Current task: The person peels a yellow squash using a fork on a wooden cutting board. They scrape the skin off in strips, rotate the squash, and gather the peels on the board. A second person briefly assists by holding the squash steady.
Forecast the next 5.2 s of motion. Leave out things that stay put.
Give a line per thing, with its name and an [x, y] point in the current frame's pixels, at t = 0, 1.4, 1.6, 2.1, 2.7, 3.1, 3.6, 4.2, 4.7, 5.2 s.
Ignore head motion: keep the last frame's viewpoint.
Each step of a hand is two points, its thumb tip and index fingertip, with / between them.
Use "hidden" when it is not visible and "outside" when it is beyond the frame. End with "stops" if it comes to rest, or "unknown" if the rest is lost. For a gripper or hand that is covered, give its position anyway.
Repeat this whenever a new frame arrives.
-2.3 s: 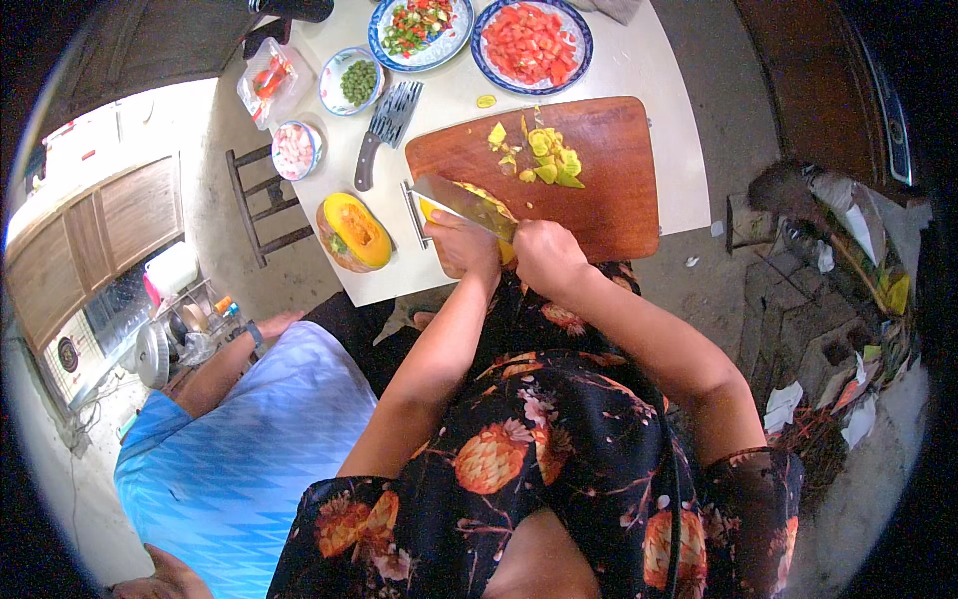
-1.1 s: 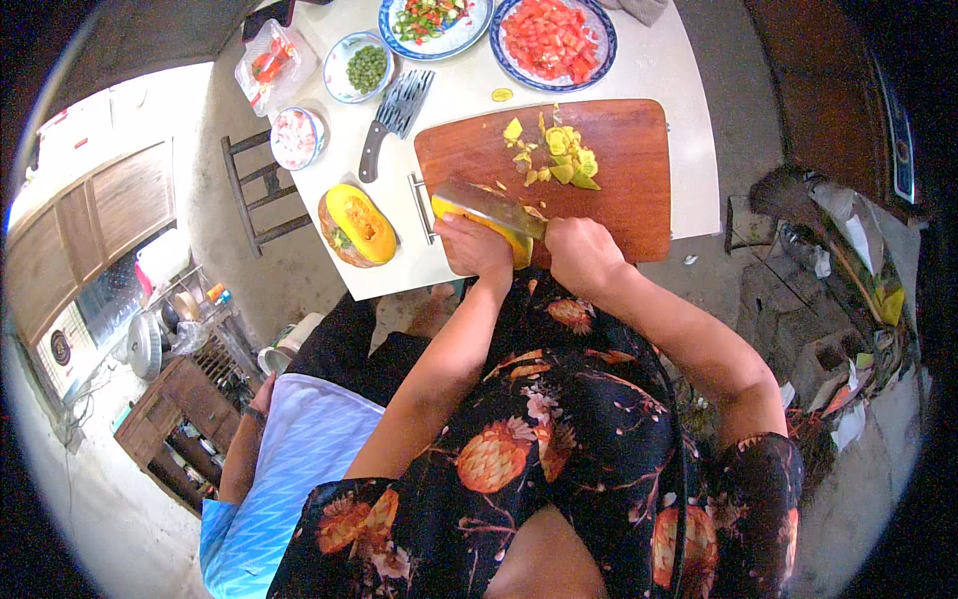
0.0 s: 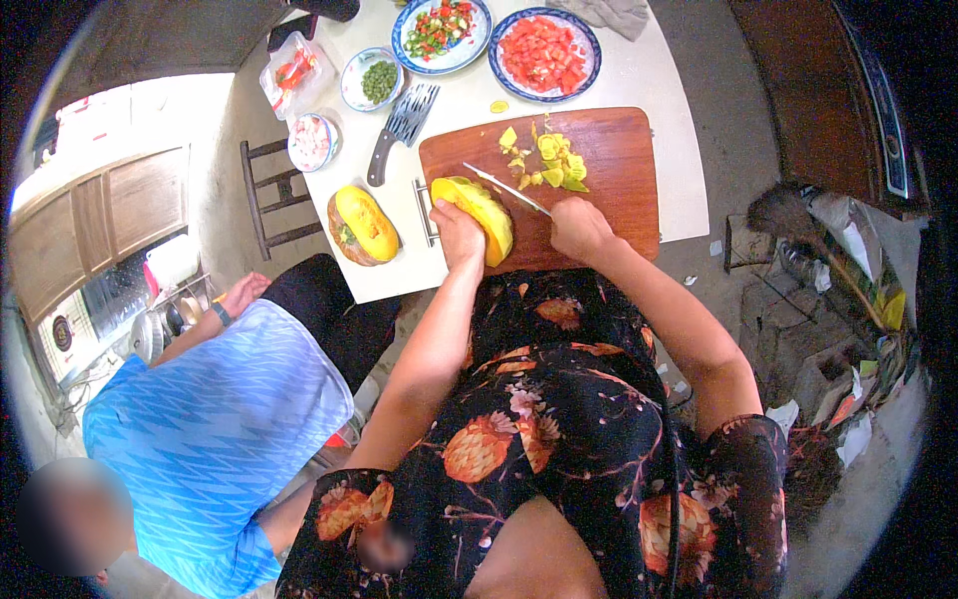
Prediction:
partly peeled yellow squash half: [476, 217] [437, 264] [426, 273] [450, 243] [459, 221] [455, 218] [459, 221] [453, 215] [446, 207] [453, 213]
large steel cleaver with black handle: [513, 192] [598, 179] stops
small knife with dark patterned blade: [406, 121] [406, 121] [418, 115] [444, 135] [505, 217] [498, 231] [489, 213] [483, 210] [480, 206] [486, 212]
left hand: [440, 198]/[442, 209] [381, 261]/[423, 228] [373, 263]/[413, 228] [416, 221]/[437, 211] [445, 200]/[429, 208] [442, 200]/[426, 216] [441, 202]/[429, 217] [443, 194]/[419, 217] [439, 188]/[414, 216] [432, 195]/[428, 205]
right hand: [560, 229]/[565, 230] [407, 148]/[406, 132] [388, 145]/[398, 133] [454, 161]/[466, 135] [523, 250]/[538, 247] [533, 270]/[537, 262] [516, 239]/[520, 236] [500, 216]/[506, 210] [501, 214]/[505, 208] [516, 243]/[520, 233]

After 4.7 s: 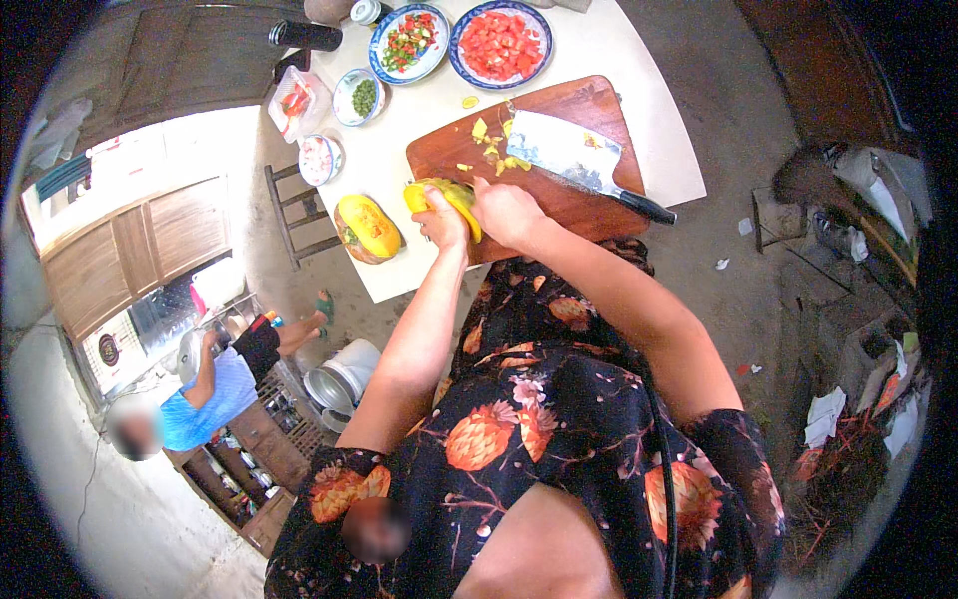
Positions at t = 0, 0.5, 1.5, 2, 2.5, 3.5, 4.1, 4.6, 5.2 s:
partly peeled yellow squash half: [446, 205] [449, 209] [441, 204] [445, 209] [431, 186] [433, 211] [422, 264] stops
small knife with dark patterned blade: [463, 196] [467, 201] [450, 186] [468, 184] [502, 171] [541, 181] [551, 196] [560, 202] [558, 191]
left hand: [429, 186]/[417, 216] [425, 193]/[429, 205] [437, 191]/[426, 206] [435, 196]/[428, 202] [423, 176]/[462, 174] [429, 202]/[462, 177] [490, 249]/[507, 247] [503, 281]/[515, 278] [522, 311]/[533, 306]
right hand: [483, 202]/[490, 197] [502, 228]/[505, 218] [466, 195]/[475, 187] [489, 200]/[498, 189] [512, 189]/[522, 178] [562, 204]/[568, 190] [571, 222]/[582, 203] [586, 228]/[597, 215] [586, 215]/[590, 196]

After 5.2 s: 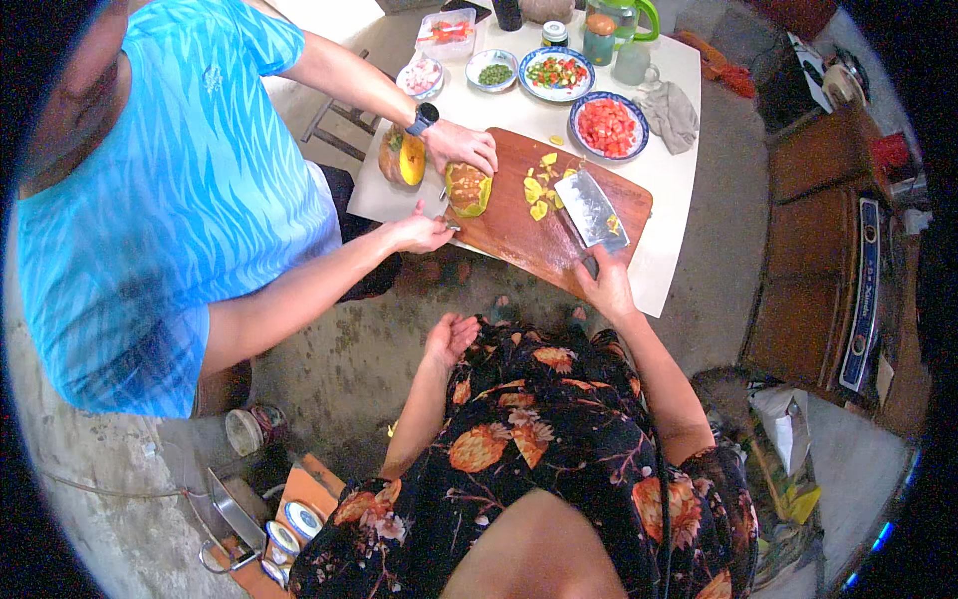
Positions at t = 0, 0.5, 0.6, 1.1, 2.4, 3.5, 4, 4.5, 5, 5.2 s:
partly peeled yellow squash half: [467, 187] [467, 187] [467, 187] [467, 187] [467, 187] [467, 187] [467, 187] [467, 187] [336, 94] [366, 109]
small knife with dark patterned blade: [572, 234] [574, 230] [574, 230] [572, 228] [571, 229] [576, 229] [568, 227] [547, 222] [551, 243] [557, 225]
left hand: [451, 315]/[461, 318] [451, 314]/[459, 316] [452, 311]/[460, 314] [449, 304]/[457, 308] [452, 302]/[461, 305] [321, 141]/[375, 110] [270, 132]/[353, 72] [250, 124]/[296, 51] [263, 138]/[337, 52] [296, 115]/[349, 78]
right hand: [577, 264]/[587, 255] [581, 258]/[593, 253] [581, 257]/[593, 254] [577, 256]/[590, 252] [572, 254]/[581, 246] [575, 249]/[588, 241] [569, 251]/[579, 244] [554, 256]/[567, 250] [551, 271]/[565, 267] [557, 255]/[569, 251]

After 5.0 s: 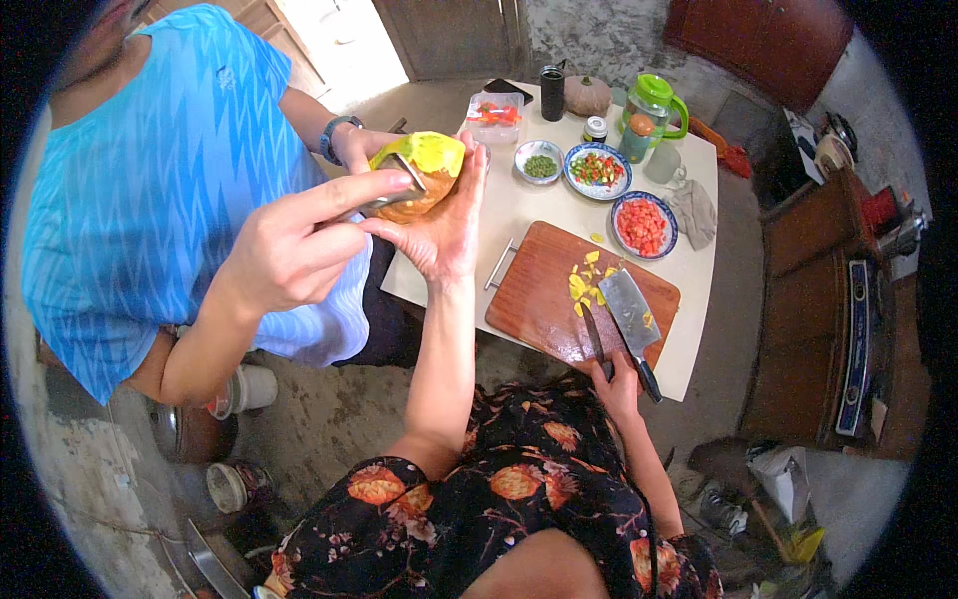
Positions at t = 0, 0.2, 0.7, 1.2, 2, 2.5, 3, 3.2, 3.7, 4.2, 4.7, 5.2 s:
partly peeled yellow squash half: [418, 177] [441, 200] [504, 313] [512, 302] [517, 297] [500, 296] [505, 296] stops
small knife with dark patterned blade: [594, 338] [600, 321] [584, 308] [562, 298] [571, 299] [558, 304] [556, 296] [556, 295] [558, 287] [554, 297] stops
left hand: [357, 219]/[436, 135] [401, 204]/[441, 166] [527, 280]/[525, 288] [534, 275]/[507, 289] [550, 264]/[519, 252] [532, 256]/[494, 255] [534, 255]/[498, 255] stops
right hand: [594, 363]/[605, 359] [600, 350]/[609, 345] [591, 334]/[597, 324] [564, 323]/[574, 318] [562, 325]/[573, 323] [563, 346]/[569, 343] [558, 341]/[563, 335] [558, 335]/[564, 331] [559, 324]/[564, 317] [561, 324]/[565, 317] [562, 337]/[568, 337] [553, 322]/[562, 319]

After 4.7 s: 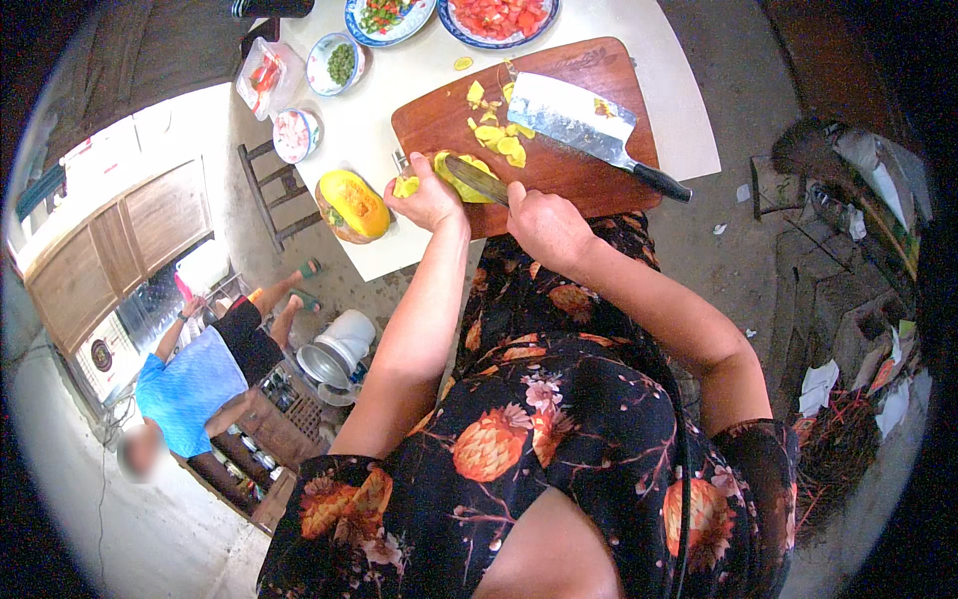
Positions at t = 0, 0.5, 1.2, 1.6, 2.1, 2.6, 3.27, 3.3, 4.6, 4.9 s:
partly peeled yellow squash half: [455, 178] [457, 175] [451, 178] [450, 180] [456, 180] [442, 194] [456, 186] stops
small knife with dark patterned blade: [481, 181] [487, 166] [490, 186] [492, 186] [489, 167] [479, 187] [488, 169] [489, 168] [466, 165] [473, 179]
left hand: [415, 152]/[397, 179] [422, 150]/[397, 179] [405, 164]/[393, 189] [404, 165]/[390, 192] [407, 163]/[396, 187] [399, 173]/[395, 185] [415, 162]/[399, 183] stops
right hand: [521, 210]/[527, 204] [501, 197]/[511, 180] [532, 220]/[537, 213] [530, 219]/[534, 214] [509, 198]/[517, 191] [520, 219]/[524, 212] [510, 193]/[514, 187] [509, 190]/[512, 184] [509, 187]/[510, 178] [520, 209]/[520, 198]

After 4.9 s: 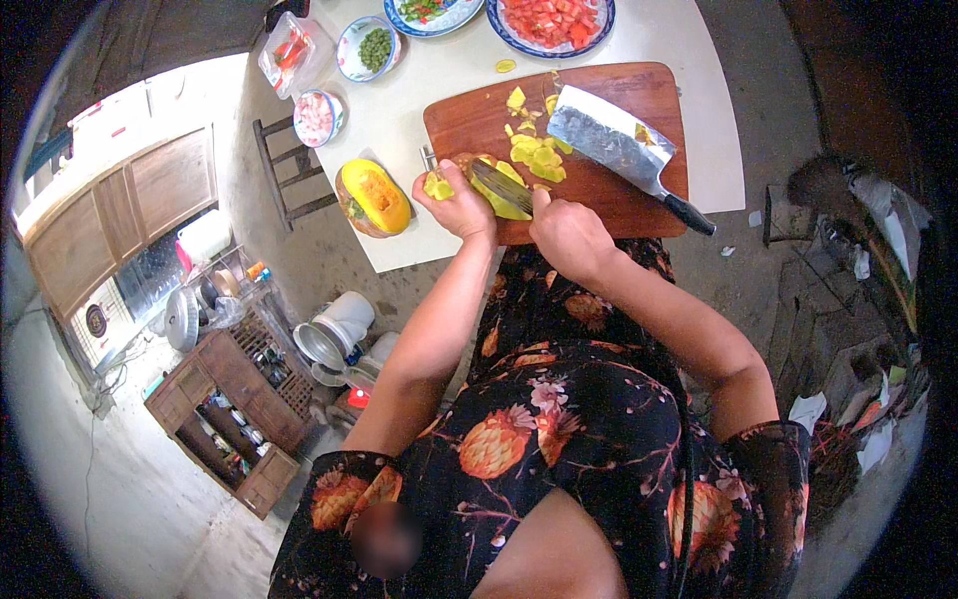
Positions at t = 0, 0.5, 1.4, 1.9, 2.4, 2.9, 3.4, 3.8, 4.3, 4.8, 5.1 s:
partly peeled yellow squash half: [485, 186] [485, 180] [480, 178] [481, 180] [476, 183] [470, 185] [472, 185] [473, 181] [470, 197] [469, 202] [477, 199]
large steel cleaver with black handle: [618, 141] [618, 141] [618, 141] [618, 141] [643, 107] [641, 100] [630, 90] [609, 83] [610, 91] stops
small knife with dark patterned blade: [504, 187] [493, 168] [508, 159] [604, 168] [600, 132] [636, 137] [648, 136] [634, 122] [521, 175] [513, 199] [518, 205]
left hand: [445, 160]/[430, 172] [451, 157]/[431, 170] [444, 154]/[421, 164] [441, 154]/[423, 164] [440, 150]/[422, 156] [436, 154]/[423, 153] [439, 153]/[424, 153] [442, 148]/[426, 149] [425, 173]/[418, 168] [424, 215]/[431, 204] [417, 209]/[438, 198]
right hand: [548, 223]/[549, 212] [530, 197]/[531, 186] [524, 182]/[533, 173] [610, 179]/[616, 170] [627, 161]/[638, 150] [686, 173]/[678, 146] [704, 153]/[688, 138] [686, 131]/[671, 119] [545, 206]/[558, 195] [554, 243]/[555, 229] [561, 246]/[562, 234]

